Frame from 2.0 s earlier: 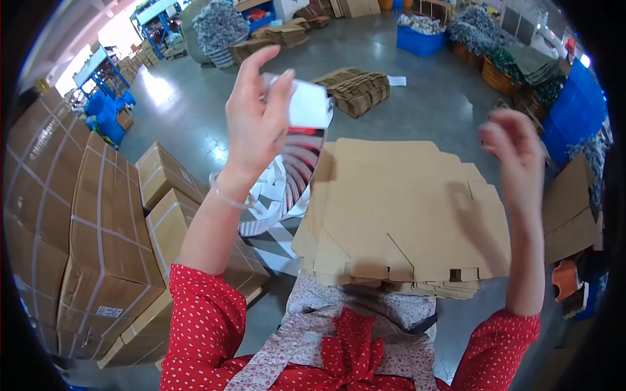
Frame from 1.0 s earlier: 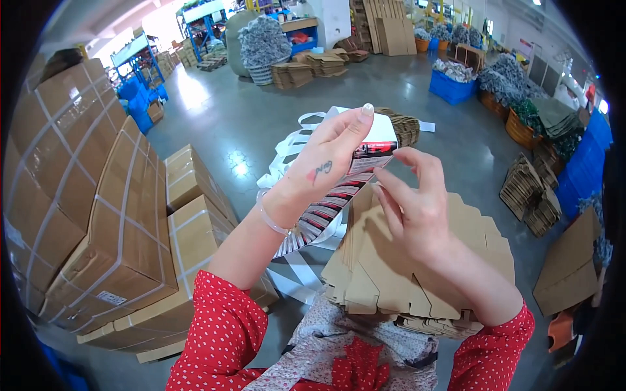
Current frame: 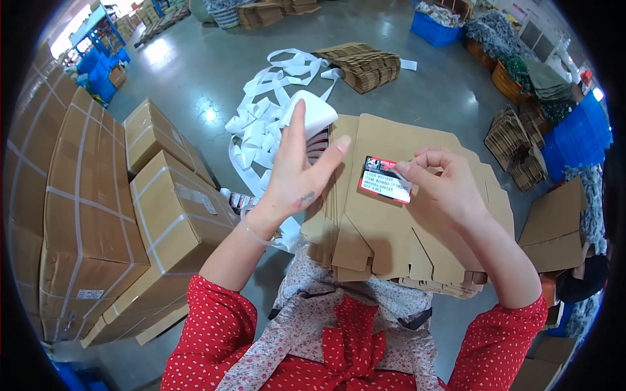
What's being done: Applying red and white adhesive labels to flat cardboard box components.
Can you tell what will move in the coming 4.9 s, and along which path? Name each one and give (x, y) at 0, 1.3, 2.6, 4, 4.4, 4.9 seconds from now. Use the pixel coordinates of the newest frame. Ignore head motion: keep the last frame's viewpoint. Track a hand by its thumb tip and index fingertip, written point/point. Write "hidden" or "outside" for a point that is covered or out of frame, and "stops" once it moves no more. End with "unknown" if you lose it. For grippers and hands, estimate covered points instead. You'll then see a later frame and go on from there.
long white backing strip of labels: (317, 125) (329, 123) (412, 103) (286, 131) (309, 148) (312, 140)
red and white adhesive label: (385, 180) (379, 165) hidden hidden hidden hidden
flat cardboard box blank: (416, 200) (428, 192) hidden hidden hidden hidden
red and white adhesive label: hidden hidden (434, 80) (371, 184) (363, 197) (361, 198)
left hand: (340, 140)/(297, 105) (345, 144)/(317, 114) (474, 21)/(445, 34) (295, 124)/(268, 107) (347, 199)/(306, 145) (347, 173)/(309, 137)
right hand: (402, 171)/(408, 178) (533, 214)/(524, 215) (446, 97)/(452, 69) (389, 176)/(395, 179) (376, 184)/(385, 185) (510, 193)/(518, 192)

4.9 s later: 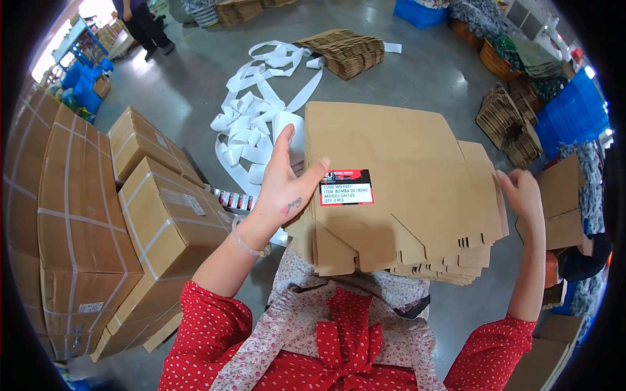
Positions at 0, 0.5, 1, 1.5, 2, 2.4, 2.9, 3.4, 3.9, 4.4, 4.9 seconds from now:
long white backing strip of labels: (289, 132) (300, 120) (295, 120) (361, 50) (326, 106) (253, 113) (288, 134) (298, 136) (302, 127) (300, 125) (454, 25)
red and white adhesive label: (346, 188) (399, 117) hidden hidden hidden hidden hidden hidden hidden hidden hidden
flat cardboard box blank: (393, 186) (432, 146) hidden hidden hidden hidden hidden hidden hidden hidden hidden
red and white adhesive label: hidden hidden hidden (382, 53) (335, 87) (357, 159) (348, 183) (351, 183) (378, 145) hidden hidden
flat cardboard box blank: hidden hidden (401, 181) (401, 181) (401, 181) (401, 181) (401, 181) (401, 181) (422, 164) hidden hidden
left hand: (327, 163)/(287, 129) (325, 148)/(291, 118) (281, 104)/(265, 76) outside (331, 25)/(343, 43) (235, 77)/(241, 75) (329, 184)/(281, 132) (334, 168)/(291, 129) (329, 149)/(292, 117) (289, 106)/(274, 75) unknown
right hand: (507, 172)/(516, 170) (531, 179)/(525, 176) (512, 217)/(512, 219) (403, 80)/(411, 39) (370, 98)/(364, 70) (376, 159)/(374, 140) (357, 170)/(363, 169) (490, 151)/(499, 139) (526, 179)/(518, 178) (502, 226)/(500, 233) (474, 58)/(498, 36)

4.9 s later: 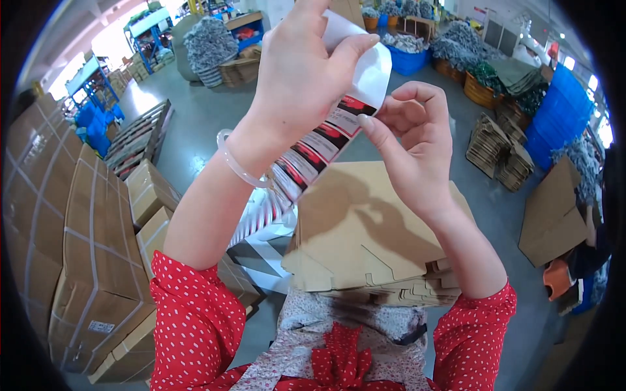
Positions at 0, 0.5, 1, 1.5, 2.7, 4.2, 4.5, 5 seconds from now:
long white backing strip of labels: (348, 103) (305, 136) (271, 138) (269, 188) (273, 177) (255, 184) (268, 190) (277, 194)
red and white adhesive label: (350, 112) (315, 126) (267, 167) (321, 220) (458, 120) hidden hidden hidden
flat cardboard box blank: (377, 225) (377, 225) (377, 225) (377, 225) (480, 168) hidden hidden hidden
left hand: (365, 39)/outside (313, 92)/(317, 73) (245, 116)/(255, 110) (288, 204)/(259, 177) (282, 191)/(260, 166) (243, 169)/(249, 165) (288, 208)/(266, 185) (305, 223)/(278, 191)
right hand: (368, 119)/(387, 95) (335, 123)/(334, 104) (304, 177)/(299, 161) (331, 199)/(331, 208) (503, 223)/(498, 224) (325, 181)/(329, 194) (330, 189)/(337, 207) (365, 186)/(371, 171)

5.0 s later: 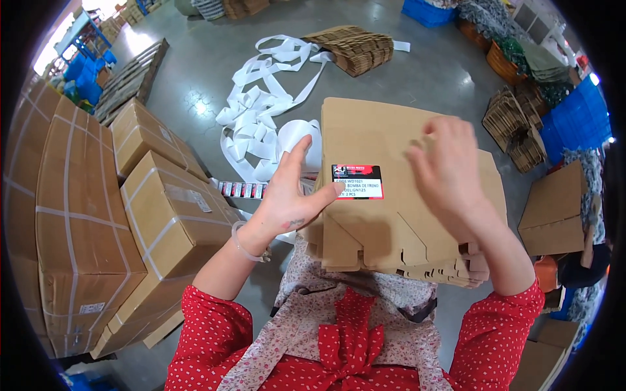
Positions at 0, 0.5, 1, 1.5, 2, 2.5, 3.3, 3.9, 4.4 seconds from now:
long white backing strip of labels: (301, 142) (324, 124) (332, 117) (313, 112) (335, 94) (302, 142) (281, 136) (286, 138) (289, 133)
flat cardboard box blank: (401, 184) (421, 182) (512, 176) hidden hidden hidden hidden hidden hidden
red and white adhesive label: hidden hidden hidden hidden (325, 120) (307, 117) (365, 173) (354, 177) (419, 123)
flat cardboard box blank: hidden hidden (463, 191) (450, 188) (406, 185) (406, 185) (406, 185) (406, 185) (454, 162)
left hand: (338, 186)/(301, 137) (374, 170)/(348, 127) (344, 130)/(323, 108) (307, 114)/(291, 80) (329, 44)/outside (299, 47)/(323, 69) (326, 155)/(292, 129) (359, 184)/(316, 130) (370, 172)/(315, 126)
right hand: (419, 148)/(430, 132) (514, 184)/(509, 183) (515, 236)/(511, 231) (535, 200)/(521, 198) (471, 146)/(474, 130) (337, 116)/(340, 91) (389, 151)/(389, 161) (488, 162)/(497, 146) (535, 207)/(528, 206)

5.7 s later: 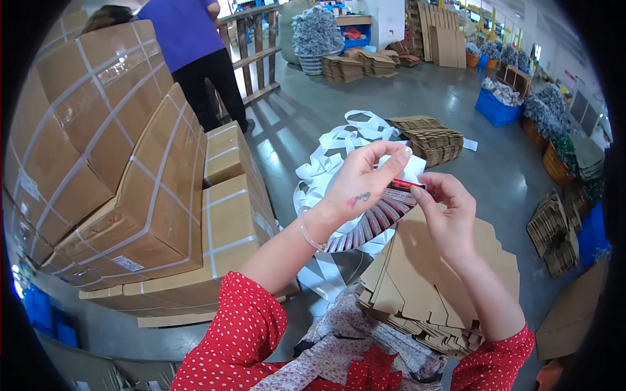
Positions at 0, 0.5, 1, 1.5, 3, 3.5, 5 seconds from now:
long white backing strip of labels: (399, 188) (381, 168) (372, 202) (375, 207) (412, 186) (404, 182) (386, 195)
red and white adhesive label: (405, 188) (387, 198) (416, 246) (408, 248) hidden hidden hidden
red and white adhesive label: hidden hidden hidden hidden (412, 198) (411, 181) (408, 242)
left hand: (404, 152)/(411, 155) (366, 141)/(373, 143) (382, 214)/(366, 196) (396, 243)/(382, 206) (413, 149)/(405, 129) (411, 155)/(409, 158) (416, 243)/(408, 211)
right hand: (416, 191)/(423, 180) (416, 222)/(416, 208) (437, 221)/(435, 238) (433, 234)/(444, 227) (537, 233)/(539, 224) (422, 188)/(421, 178) (516, 251)/(525, 249)

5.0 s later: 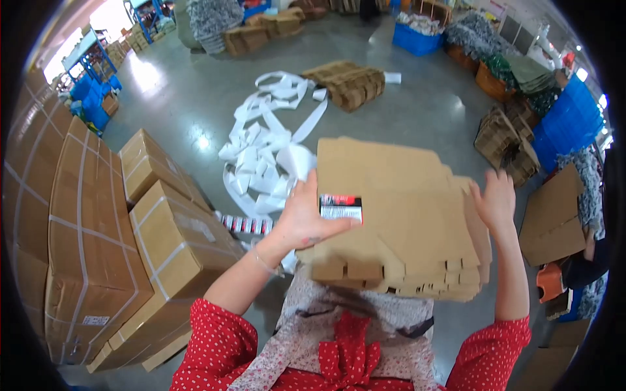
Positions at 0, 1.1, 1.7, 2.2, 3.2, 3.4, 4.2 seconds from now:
long white backing strip of labels: (297, 162) (315, 147) (341, 149) (308, 158) (282, 155) (297, 161) (298, 174)
red and white adhesive label: hidden hidden (359, 130) (311, 152) (284, 163) (297, 175) (349, 210)
left hand: (349, 209)/(330, 173) (306, 130)/(293, 98) (357, 96)/(352, 78) (283, 103)/(317, 122) (249, 127)/(269, 128) (260, 139)/(273, 138) (335, 215)/(298, 171)
right hand: (477, 185)/(487, 180) (521, 217)/(526, 211) (378, 143)/(373, 114) (336, 158)/(339, 144) (340, 178)/(344, 159) (326, 182)/(330, 167) (356, 201)/(373, 196)

